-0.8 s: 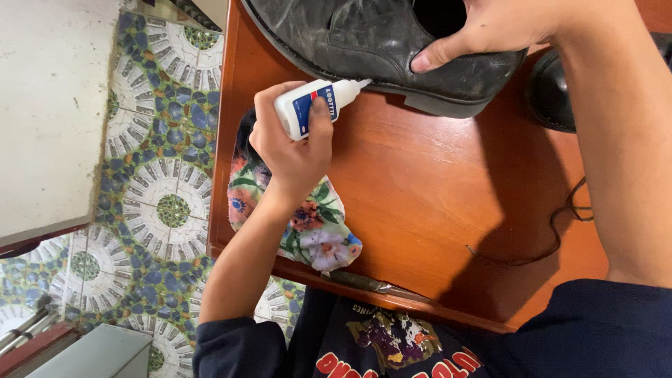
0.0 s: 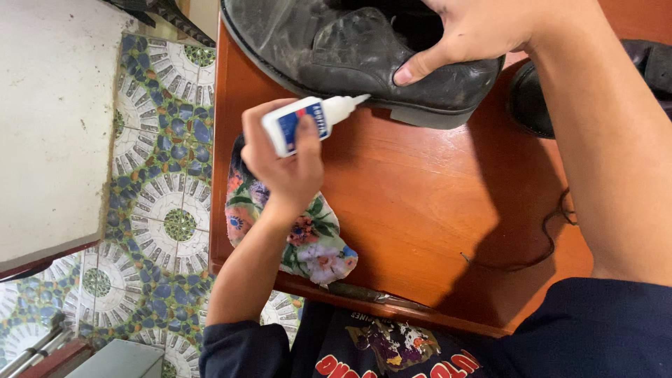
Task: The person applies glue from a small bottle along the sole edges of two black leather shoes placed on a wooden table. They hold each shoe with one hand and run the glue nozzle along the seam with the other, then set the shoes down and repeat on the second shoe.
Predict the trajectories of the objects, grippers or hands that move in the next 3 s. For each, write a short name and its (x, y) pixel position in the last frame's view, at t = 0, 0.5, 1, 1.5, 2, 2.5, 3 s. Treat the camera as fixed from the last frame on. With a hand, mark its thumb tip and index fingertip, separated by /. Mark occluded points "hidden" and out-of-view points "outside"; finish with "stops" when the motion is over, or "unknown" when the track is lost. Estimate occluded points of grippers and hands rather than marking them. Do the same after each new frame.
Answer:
small white glue bottle with blue label: (301, 123) (305, 120) (311, 120) (326, 124) (316, 119) (344, 124) (331, 124)
left hand: (306, 112)/(290, 102) (311, 111)/(291, 99) (318, 112)/(297, 99) (335, 114)/(313, 100) (322, 109)/(300, 96) (354, 114)/(332, 100) (341, 113)/(317, 99)
right hand: (408, 78)/(440, 28) (410, 76)/(453, 45) (406, 77)/(439, 29) (404, 79)/(433, 32) (411, 77)/(430, 24) (409, 81)/(427, 29) (414, 79)/(438, 31)

